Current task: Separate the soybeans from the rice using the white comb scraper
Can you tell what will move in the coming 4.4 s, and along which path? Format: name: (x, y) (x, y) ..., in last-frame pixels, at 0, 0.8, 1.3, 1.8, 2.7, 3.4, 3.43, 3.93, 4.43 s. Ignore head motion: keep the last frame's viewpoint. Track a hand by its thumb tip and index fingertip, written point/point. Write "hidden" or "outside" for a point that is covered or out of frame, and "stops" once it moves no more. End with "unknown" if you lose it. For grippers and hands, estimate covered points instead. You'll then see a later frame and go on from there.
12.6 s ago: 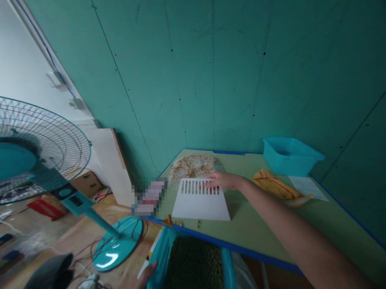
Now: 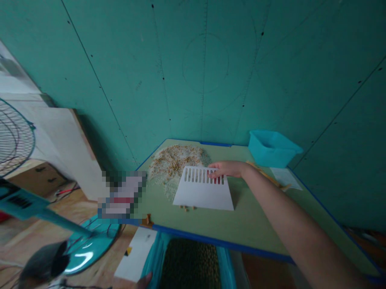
white comb scraper: (204, 189) (201, 199) (199, 204) (220, 174) (241, 206) (212, 218) (211, 218) (209, 207) (205, 177)
teal basket of green and yellow beans: hidden (195, 271) (204, 269) (206, 271) (190, 269) (185, 268) (184, 268) (186, 264) (184, 269)
small cluster of loose soybeans: (187, 208) (181, 216) (181, 221) (183, 224) (183, 224) (181, 229) (181, 229) hidden hidden
right hand: (209, 179)/(207, 178) (209, 192)/(208, 191) (207, 197)/(209, 196) (230, 170)/(228, 169) (248, 197)/(247, 198) (221, 208)/(220, 207) (220, 208)/(219, 207) (214, 196)/(215, 197) (211, 165)/(212, 167)

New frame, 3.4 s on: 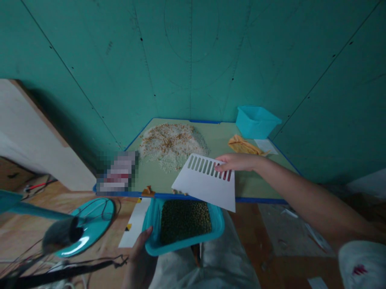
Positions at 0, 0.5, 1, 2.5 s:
white comb scraper: (206, 181) (205, 171) (199, 148) (199, 153)
left hand: (152, 225)/(155, 210) (149, 226)/(153, 211) (153, 228)/(152, 214) (154, 228)/(151, 218)
right hand: (214, 172)/(213, 173) (209, 161)/(209, 163) (204, 136)/(205, 139) (203, 143)/(203, 144)

